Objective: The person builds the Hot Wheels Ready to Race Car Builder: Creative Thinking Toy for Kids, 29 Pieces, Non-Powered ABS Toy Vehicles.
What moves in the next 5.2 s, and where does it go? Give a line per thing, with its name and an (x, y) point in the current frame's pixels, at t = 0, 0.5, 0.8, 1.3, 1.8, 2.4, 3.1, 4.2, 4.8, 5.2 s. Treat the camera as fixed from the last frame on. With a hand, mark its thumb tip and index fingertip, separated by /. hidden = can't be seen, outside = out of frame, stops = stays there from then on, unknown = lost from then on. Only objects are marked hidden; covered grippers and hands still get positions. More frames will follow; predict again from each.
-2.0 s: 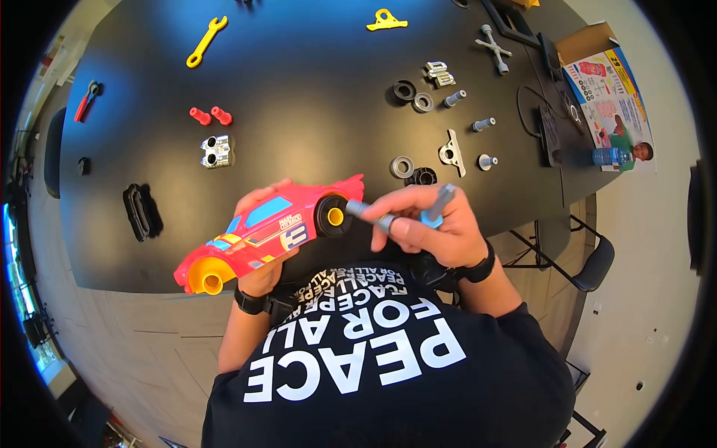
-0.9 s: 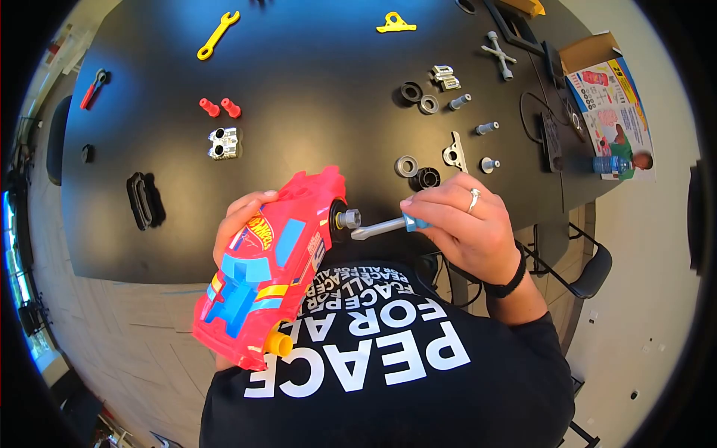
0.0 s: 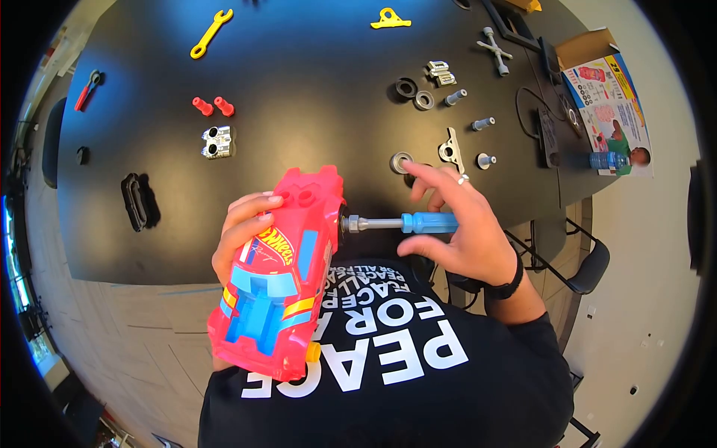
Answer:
red toy race car: (280, 269) (280, 270) (280, 271) (281, 272) (283, 271) (271, 267) (276, 268) (253, 220) (284, 210) (279, 206)
blue-handled screwdriver: (406, 223) (403, 222) (402, 225) (401, 228) (395, 237) (385, 241) (396, 212) (455, 187) (367, 288) (406, 211)
gray bolt: (352, 224) (349, 221) (348, 223) (348, 227) (350, 227) (335, 221) (342, 224) (324, 189) (365, 159) (354, 171)
black toy wheel: (421, 173) (421, 173) (421, 173) (421, 173) (421, 173) (421, 173) (421, 173) (428, 174) (284, 287) (230, 256)
left hand: (312, 251)/(271, 216) (312, 254)/(271, 216) (311, 253)/(272, 217) (310, 256)/(274, 217) (314, 259)/(278, 220) (292, 250)/(254, 214) (303, 252)/(268, 217) (261, 248)/(222, 192) (307, 220)/(262, 173) (283, 238)/(243, 175)
right hand: (406, 232)/(408, 164) (409, 223)/(413, 160) (410, 234)/(405, 173) (413, 221)/(401, 167) (403, 230)/(396, 169) (415, 247)/(409, 225) (408, 214)/(415, 195) (421, 193)/(423, 153) (312, 277)/(280, 238) (369, 209)/(372, 165)

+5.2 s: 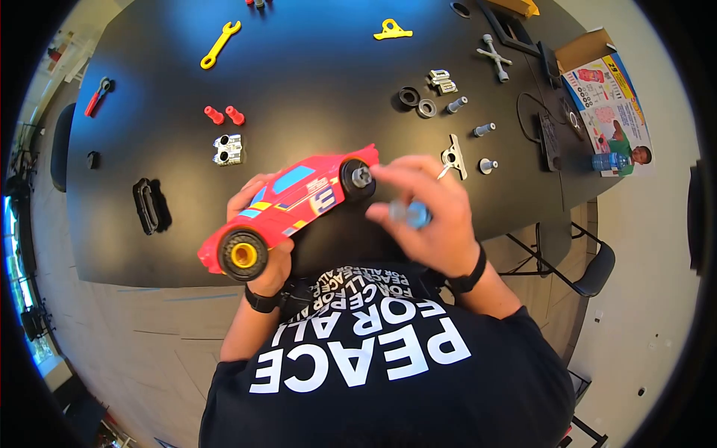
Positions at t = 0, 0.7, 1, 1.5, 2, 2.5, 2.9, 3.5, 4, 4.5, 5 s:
red toy race car: (289, 209) (256, 211) (256, 186) (280, 202) (284, 200) (282, 199) (295, 194) (296, 188) (288, 185) stops
blue-handled screwdriver: (410, 213) (426, 161) (429, 159) (323, 226) (318, 233) (317, 245) (329, 251) (443, 123) (402, 226) (378, 206) (391, 229)
gray bolt: (361, 177) (321, 181) (306, 141) (336, 158) (339, 155) (339, 154) (345, 154) (342, 148) (334, 139) (329, 137) (327, 137)
gray bolt: (456, 104) (456, 104) (456, 104) (456, 104) (456, 104) (456, 104) (456, 104) (456, 104) (330, 245) (333, 237) (342, 234)
black toy wheel: (243, 254) (222, 258) (216, 232) (268, 260) (278, 262) (277, 260) (280, 260) (275, 251) (291, 246) (321, 238) (331, 236)
gray wheel rim ring: (405, 168) (405, 168) (383, 178) (278, 260) (277, 264) (273, 261) (282, 261) (276, 252) (296, 246) (326, 237) hidden
left hand: (293, 240)/(255, 180) (240, 246)/(194, 194) (253, 228)/(203, 214) (309, 273)/(250, 242) (316, 258)/(259, 243) (305, 253)/(257, 238) (308, 255)/(260, 241) (309, 263)/(254, 230) (313, 249)/(263, 231) (323, 247)/(287, 231) (328, 249)/(298, 229)
right hand: (375, 212)/(377, 170) (410, 162)/(409, 149) (386, 176)/(388, 160) (287, 250)/(276, 233) (285, 254)/(293, 238) (288, 282)/(274, 246) (301, 288)/(274, 237) (429, 126)/(450, 92) (358, 257)/(341, 255) (353, 234)/(352, 209) (403, 235)/(390, 212)

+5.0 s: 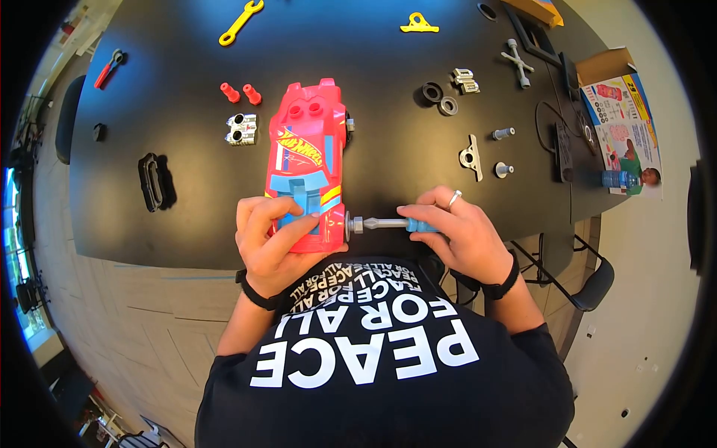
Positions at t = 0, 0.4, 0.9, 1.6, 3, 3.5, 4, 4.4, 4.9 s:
red toy race car: (307, 166) (311, 166) (318, 167) (323, 169) (323, 159) (329, 155) (338, 157) (328, 149) (344, 174)
blue-handled screwdriver: (407, 224) (405, 226) (408, 229) (407, 242) (423, 229) (402, 214) (402, 209) (450, 187) (459, 132)
gray bolt: (350, 124) (353, 129) (360, 131) (365, 134) (365, 129) (363, 115) (373, 118) (337, 98) (307, 128)
gray bolt: (356, 225) (360, 227) (364, 229) (366, 235) (362, 223) (373, 205) (384, 187) (393, 172) (404, 147)
left hand: (340, 239)/(312, 217) (341, 243)/(319, 218) (342, 239)/(331, 221) (345, 243)/(334, 222) (328, 236)/(332, 216) (345, 235)/(348, 214) (351, 242)/(356, 220) (353, 247)/(367, 208) (297, 213)/(305, 151)
right hand: (418, 231)/(408, 207) (407, 232)/(410, 208) (409, 232)/(410, 190) (395, 247)/(393, 211) (419, 225)/(403, 220) (383, 228)/(387, 202) (387, 224)/(389, 223) (435, 196)/(431, 181) (448, 128)/(455, 101)

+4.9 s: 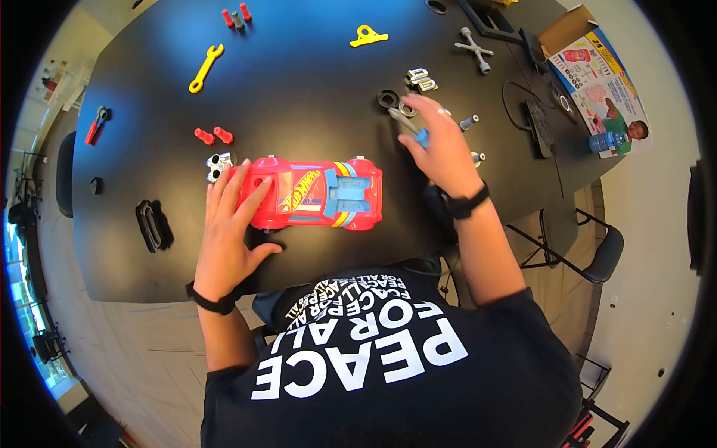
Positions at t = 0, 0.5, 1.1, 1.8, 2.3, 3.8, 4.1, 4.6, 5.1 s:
red toy race car: (310, 194) (298, 216) (305, 214) (301, 212) (299, 209) stops
blue-handled screwdriver: (417, 132) (405, 141) (383, 182) (448, 176) (405, 100) (367, 150) (361, 152) (373, 159) (411, 155)
gray bolt: (360, 158) (315, 154) hidden hidden hidden hidden hidden hidden hidden
black toy wheel: (388, 100) (375, 138) (359, 173) (355, 168) (352, 164) (343, 167) stops
gray wheel rim ring: (407, 109) (407, 109) (407, 109) (407, 109) hidden (342, 162) (341, 163) (340, 162) (348, 166)
left hand: (276, 237)/(269, 180) (280, 275)/(254, 227) (301, 287)/(267, 232) unknown
right hand: (405, 130)/(407, 103) (380, 147)/(376, 118) (356, 190)/(357, 148) (430, 174)/(433, 145) (395, 115)/(400, 99) (352, 152)/(348, 138) (351, 153)/(345, 139) (352, 168)/(345, 148) (375, 161)/(376, 137)

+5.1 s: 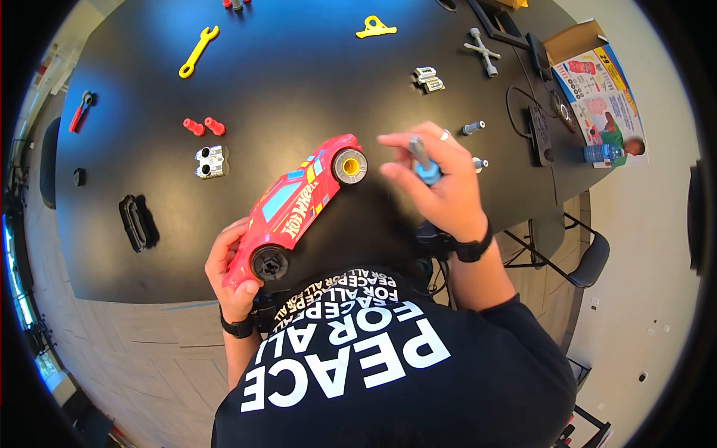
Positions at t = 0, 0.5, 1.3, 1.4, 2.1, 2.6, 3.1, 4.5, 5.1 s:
red toy race car: (292, 208) (298, 207) (298, 212) (298, 212) (297, 204) (302, 200) stops
blue-handled screwdriver: (423, 164) (458, 177) (443, 170) (428, 172) (415, 190) (398, 190) (401, 189) stops
gray bolt: (473, 128) (473, 128) (392, 171) (379, 181) (361, 167) (367, 171) (367, 171) (368, 172) (371, 176)
right hand: (384, 167)/(388, 142) (442, 171)/(461, 134) (404, 180)/(389, 166) (389, 185)/(375, 174) (415, 203)/(416, 172) (398, 195)/(399, 169) (403, 187)/(412, 158) (398, 193)/(411, 159) (403, 201)/(405, 184)

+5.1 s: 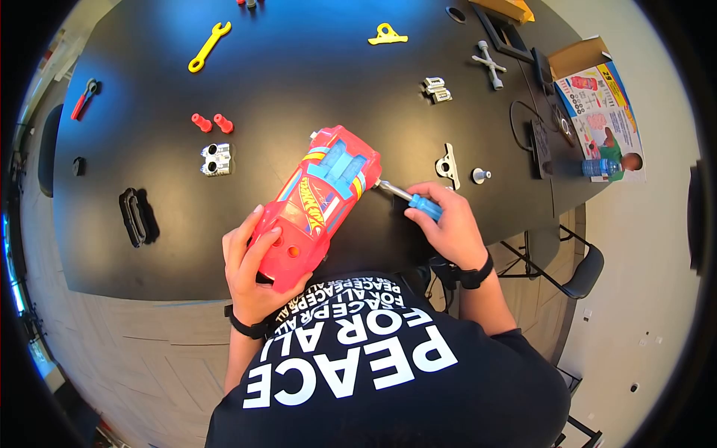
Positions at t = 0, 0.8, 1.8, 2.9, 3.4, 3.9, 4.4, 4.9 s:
red toy race car: (314, 205) (307, 195) (290, 212) (318, 235) (318, 239) (311, 235) (317, 237) (315, 231)
blue-handled screwdriver: (411, 198) (484, 193) (443, 180) (414, 168) (392, 158) (470, 204) (445, 174) (413, 159)
gray bolt: (314, 136) (304, 125) (314, 152) (292, 164) (286, 171) (267, 170) (284, 168) (285, 160)
gray bolt: (379, 183) (369, 167) (356, 220) hidden hidden (375, 187) hidden hidden
black toy wheel: hidden hidden hidden (305, 166) (300, 171) (283, 174) (298, 169) (298, 162)
black toy wheel: hidden hidden hidden hidden (379, 182) (363, 185) (370, 188) (361, 174)
silver bumper plate: (447, 166) (447, 166) (436, 180) (393, 172) (353, 172) (330, 162) (340, 164) (333, 151)
short wide-headed gray screw: (481, 176) (481, 176) (481, 176) (481, 176) (481, 176) (481, 176) (398, 184) (336, 166)
left hand: (305, 265)/(277, 226) (300, 256)/(265, 213) (269, 279)/(240, 219) (290, 248)/(314, 198) (284, 261)/(322, 190) (277, 261)/(310, 190) (281, 258)/(320, 196) (275, 245)/(306, 187)
right hand: (409, 208)/(411, 191) (463, 181)/(471, 193) (427, 182)/(438, 158) (385, 187)/(392, 146) (350, 208)/(356, 144) (454, 203)/(476, 169) (404, 179)/(384, 162) (401, 183)/(399, 141)

